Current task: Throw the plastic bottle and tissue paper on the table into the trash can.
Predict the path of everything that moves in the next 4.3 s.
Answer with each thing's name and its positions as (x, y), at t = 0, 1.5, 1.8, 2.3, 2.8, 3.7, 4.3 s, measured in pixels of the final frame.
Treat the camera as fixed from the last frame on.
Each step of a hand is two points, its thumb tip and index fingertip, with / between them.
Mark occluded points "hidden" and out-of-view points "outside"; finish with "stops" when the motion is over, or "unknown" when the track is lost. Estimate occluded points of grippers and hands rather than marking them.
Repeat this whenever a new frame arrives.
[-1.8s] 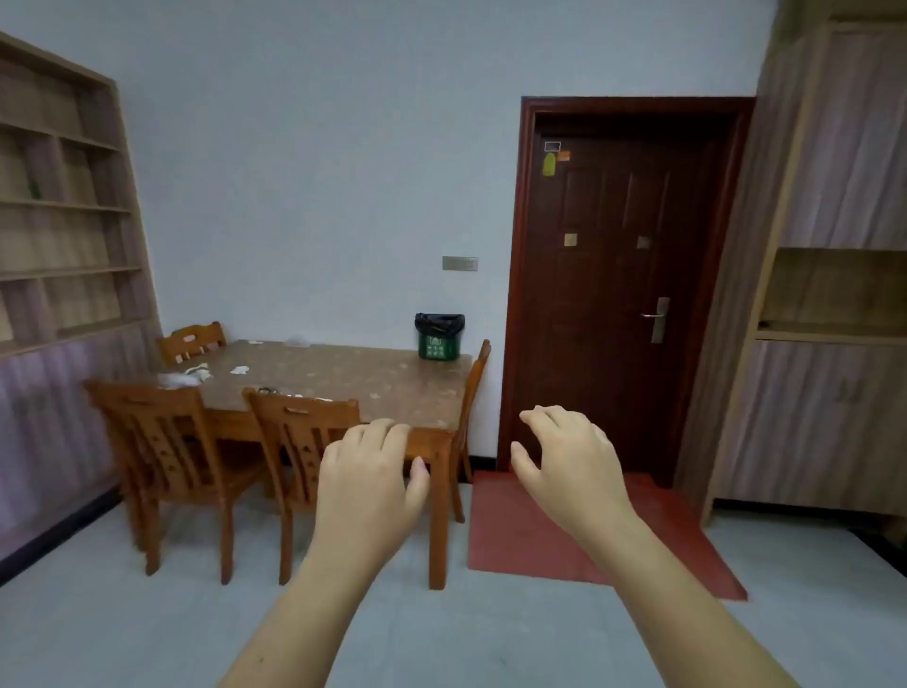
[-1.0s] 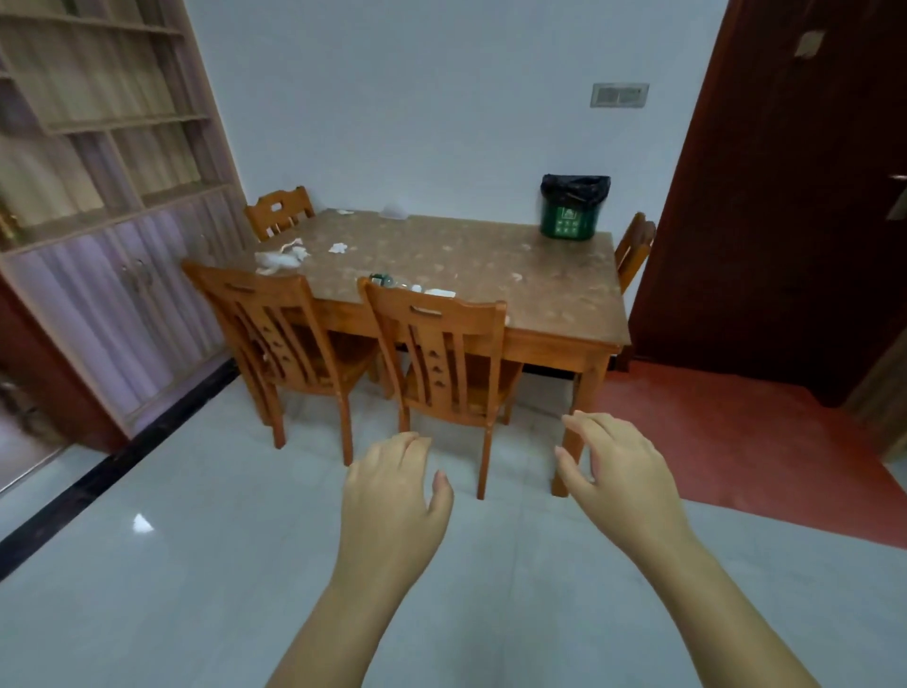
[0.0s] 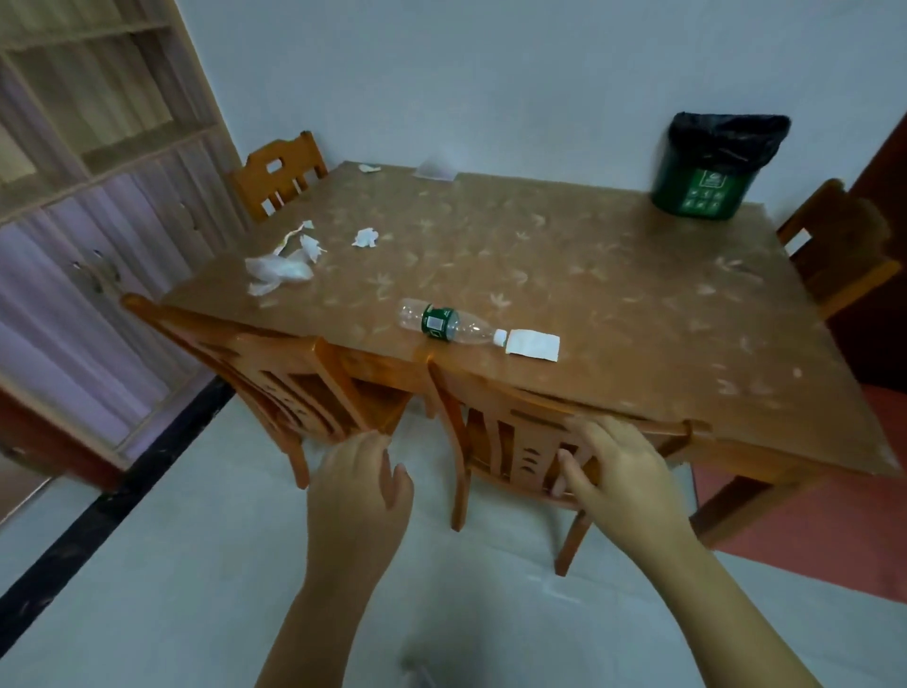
clear plastic bottle with green label: (449, 325) (455, 335) (443, 331) (440, 300) (442, 288) outside outside
flat folded white tissue: (533, 345) (527, 357) (526, 359) (526, 350) (547, 332) outside outside
left hand: (399, 465)/(389, 450) (451, 348)/(456, 318) (444, 343)/(440, 313) (444, 310)/(425, 285) (442, 301)/(432, 273) outside outside
right hand: (564, 457)/(566, 426) (530, 346)/(532, 335) (527, 357)/(530, 344) (529, 341)/(528, 339) (541, 332)/(541, 324) outside outside

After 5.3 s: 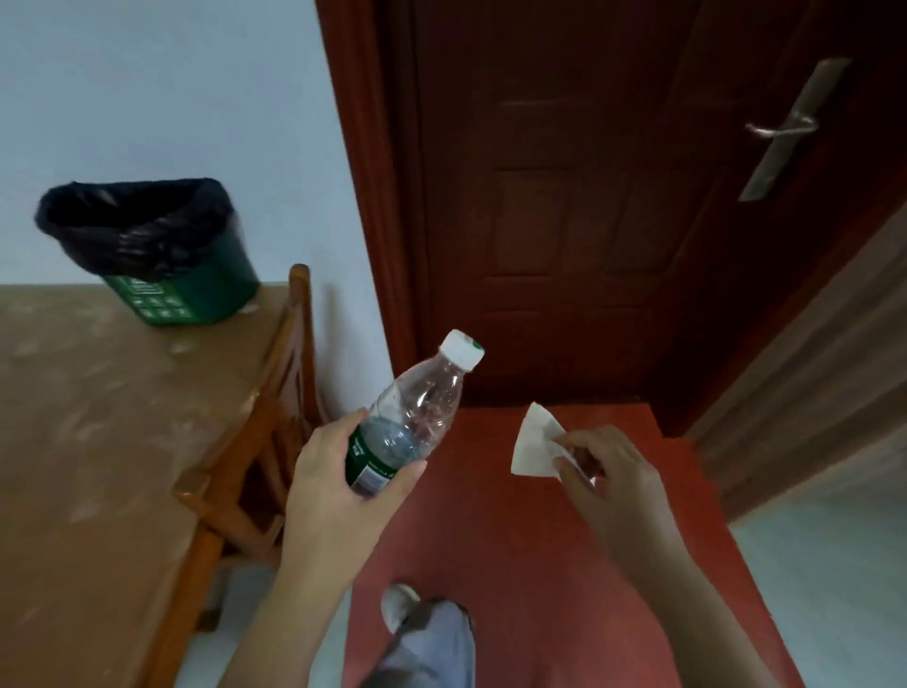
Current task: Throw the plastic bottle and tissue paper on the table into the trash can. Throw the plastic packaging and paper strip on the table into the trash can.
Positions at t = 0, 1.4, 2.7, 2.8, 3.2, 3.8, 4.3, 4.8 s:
clear plastic bottle with green label: (405, 423) (55, 208) (137, 211) (137, 211) hidden hidden hidden hidden
flat folded white tissue: (540, 444) (142, 187) hidden hidden hidden hidden hidden hidden
left hand: (423, 465)/(386, 408) (93, 225)/(4, 209) (115, 226)/(82, 230) (109, 262)/(77, 273) (80, 460)/(57, 496) outside unknown
right hand: (557, 464)/(554, 457) (152, 180)/(141, 175) (178, 201)/(165, 197) (154, 221)/(140, 218) (99, 372)/(69, 375) outside unknown

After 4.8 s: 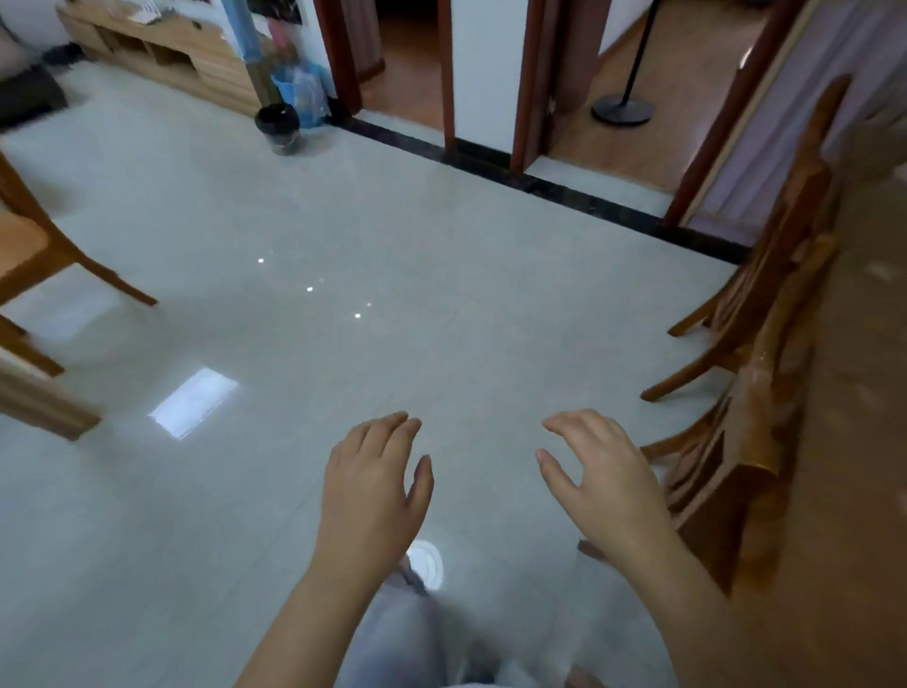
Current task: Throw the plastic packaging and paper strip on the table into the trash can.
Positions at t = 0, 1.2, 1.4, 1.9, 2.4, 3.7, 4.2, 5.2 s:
left hand: (423, 454)/(414, 433) (680, 97)/(682, 95) (707, 78)/(707, 82) (791, 20)/(793, 29) outside outside outside outside
right hand: (542, 450)/(546, 431) (749, 110)/(763, 109) (767, 101)/(779, 99) (853, 28)/(863, 25) outside outside outside outside

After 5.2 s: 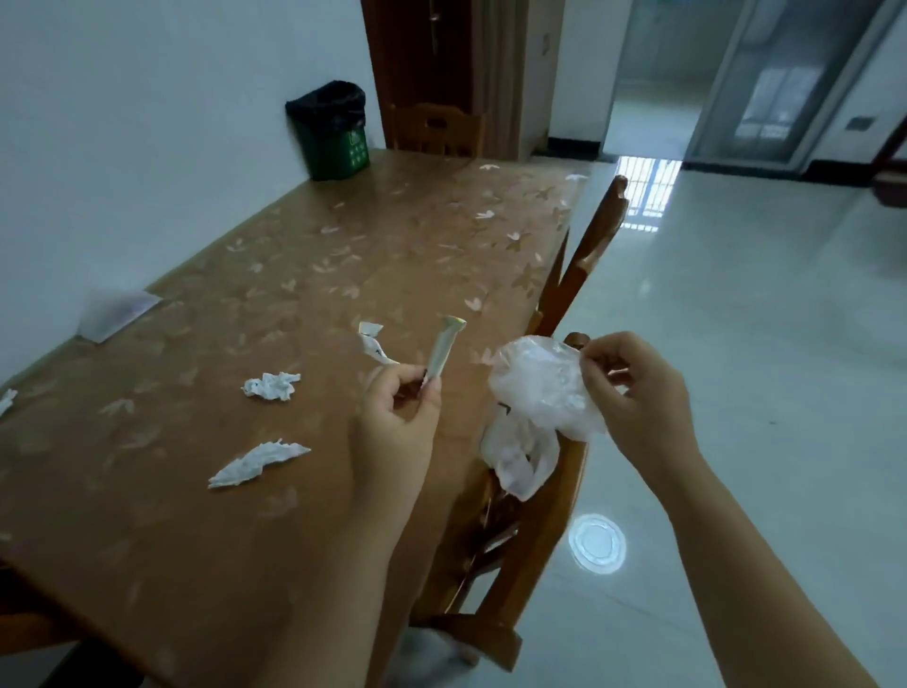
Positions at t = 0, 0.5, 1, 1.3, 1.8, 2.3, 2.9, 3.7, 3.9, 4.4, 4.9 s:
translucent plastic bag: (539, 404) (804, 377) (767, 236) (742, 186) (703, 120) (614, 89) (536, 68) (424, 56) (399, 52) (351, 44) (360, 49)
white paper strip with yellow mark: (429, 362) (713, 303) (714, 185) (698, 145) (670, 99) (589, 76) (512, 66) (408, 49) (390, 48) (370, 38) (343, 40)
left hand: (435, 380)/(434, 377) (720, 324)/(719, 315) (715, 194)/(715, 190) (698, 153)/(700, 145) (669, 109)/(676, 94) (592, 81)/(594, 74) (517, 72)/(517, 71) (410, 64)/(412, 56) (391, 67)/(395, 58) (369, 62)/(371, 53) (344, 59)/(342, 57)
right hand: (582, 364)/(579, 359) (866, 348)/(870, 340) (805, 211)/(805, 202) (768, 164)/(770, 153) (721, 99)/(720, 93) (624, 73)/(623, 70) (533, 61)/(535, 55) (408, 59)/(410, 53) (381, 57)/(383, 53) (326, 56)/(328, 54) (340, 72)/(333, 71)

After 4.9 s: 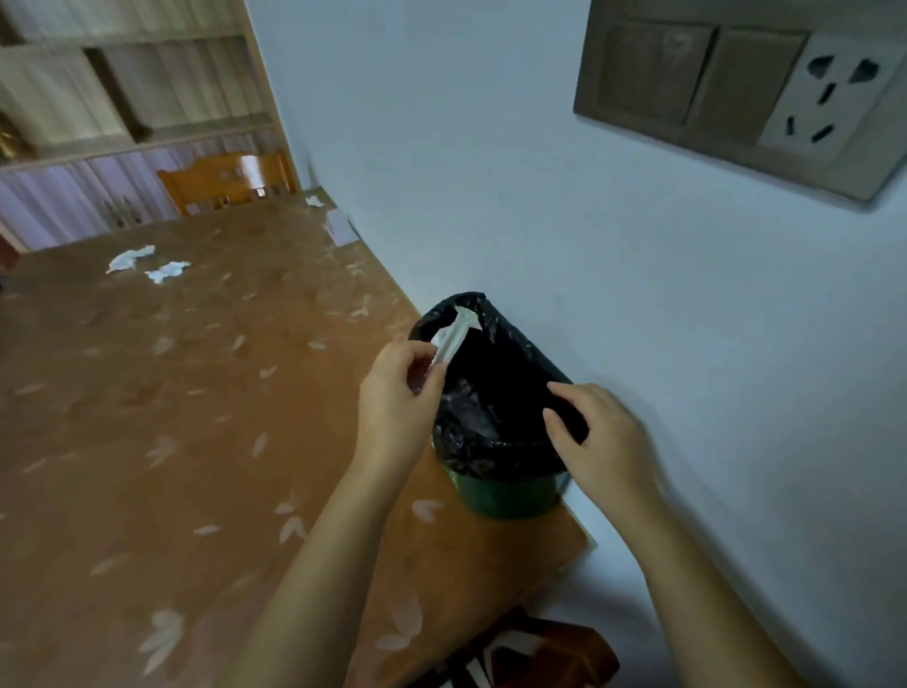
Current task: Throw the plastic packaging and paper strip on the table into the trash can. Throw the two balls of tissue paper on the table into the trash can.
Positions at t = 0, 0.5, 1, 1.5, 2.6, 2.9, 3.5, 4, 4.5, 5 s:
white paper strip with yellow mark: (452, 338) (486, 424) hidden hidden hidden hidden hidden hidden hidden hidden
left hand: (439, 358)/(440, 350) (425, 452)/(411, 433) outside unknown
right hand: (548, 410)/(546, 384) (517, 447)/(509, 418) outside unknown

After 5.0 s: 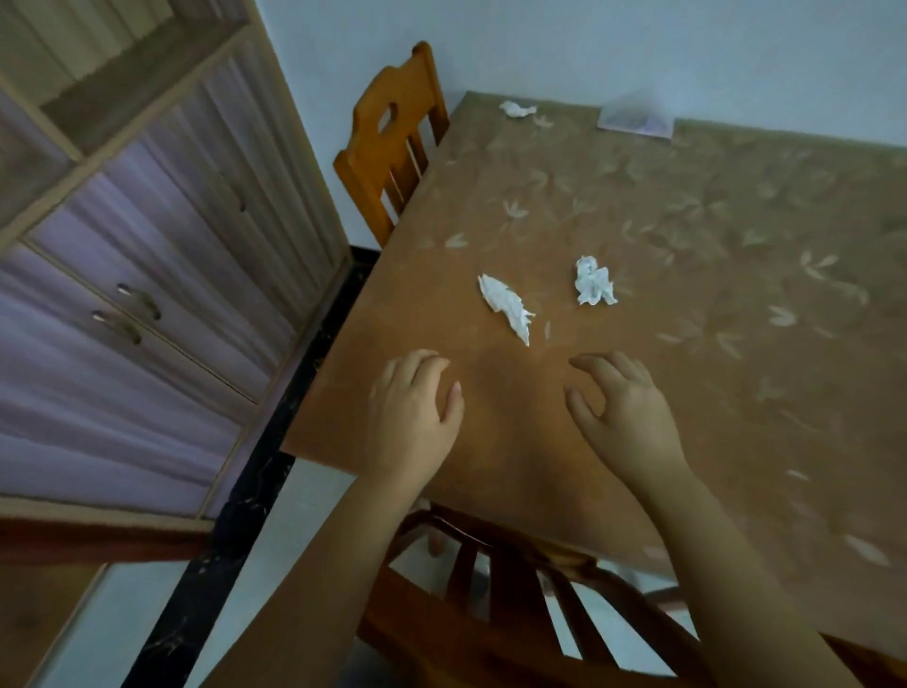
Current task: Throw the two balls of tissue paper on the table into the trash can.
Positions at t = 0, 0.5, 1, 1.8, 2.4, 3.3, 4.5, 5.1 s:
elongated crumpled white tissue: (506, 306) (506, 306) (508, 315) (489, 361) (527, 422) outside hidden hidden
round crumpled white tissue ball: (594, 282) (594, 282) (587, 276) (584, 370) (627, 442) hidden hidden hidden
left hand: (453, 382)/(444, 366) (524, 313)/(511, 301) (504, 325)/(505, 329) (483, 369)/(486, 366) (518, 429)/(527, 426) outside unknown
right hand: (572, 387)/(574, 362) (603, 318)/(603, 297) (583, 288)/(588, 274) (577, 395)/(572, 388) (624, 470)/(622, 459) unknown

